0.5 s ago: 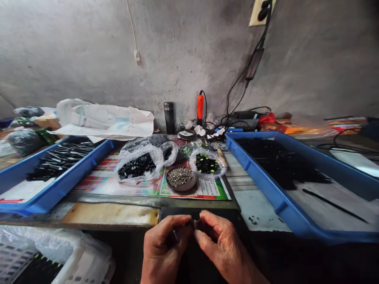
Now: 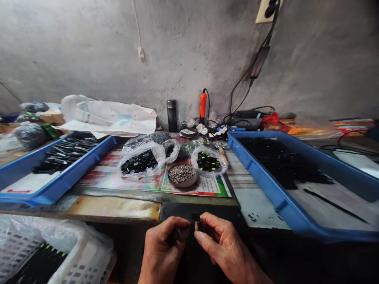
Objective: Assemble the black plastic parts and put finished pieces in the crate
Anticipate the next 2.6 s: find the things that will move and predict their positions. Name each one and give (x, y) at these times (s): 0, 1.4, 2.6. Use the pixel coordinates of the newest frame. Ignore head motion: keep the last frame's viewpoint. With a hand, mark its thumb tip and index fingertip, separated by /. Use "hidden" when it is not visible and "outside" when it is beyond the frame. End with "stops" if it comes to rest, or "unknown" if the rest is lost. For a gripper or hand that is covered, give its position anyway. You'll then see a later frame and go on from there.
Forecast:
long black plastic handle: (196, 222) (190, 243) (194, 235)
small thin black plastic insert: (179, 234) (171, 227) (184, 230)
right hand: (197, 230)/(201, 239) (188, 252)/(191, 258) (189, 245)/(185, 233)

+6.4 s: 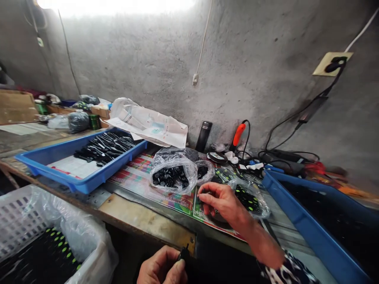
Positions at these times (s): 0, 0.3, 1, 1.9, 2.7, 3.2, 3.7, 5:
long black plastic handle: hidden hidden outside outside outside (225, 283) (210, 262) outside
round black plastic disc: hidden (225, 256) outside outside outside (228, 273) (214, 250) (232, 270)
right hand: (198, 195)/(198, 198) (229, 248)/(223, 246) outside outside (245, 279)/outside (226, 222)/(219, 211) (222, 221)/(219, 222) outside

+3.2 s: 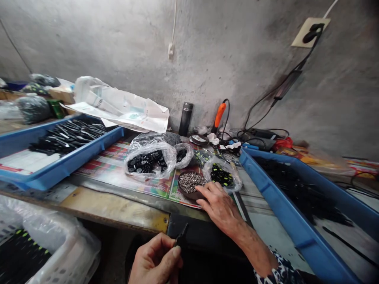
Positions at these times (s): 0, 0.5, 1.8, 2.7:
long black plastic handle: (189, 253) (177, 237) (190, 258) (190, 261)
round black plastic disc: (193, 244) (182, 226) (196, 241) (195, 242)
right hand: (201, 199)/(194, 189) (198, 198)/(194, 199) (199, 256)/(201, 266) (189, 250)/(191, 261)

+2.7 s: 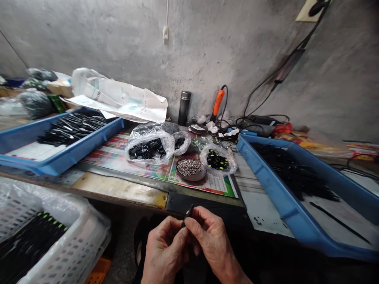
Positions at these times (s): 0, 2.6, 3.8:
long black plastic handle: (184, 225) hidden (195, 226)
round black plastic disc: (189, 211) hidden (201, 213)
right hand: (184, 217)/(186, 227) (213, 198)/(210, 198) (196, 224)/(205, 224)

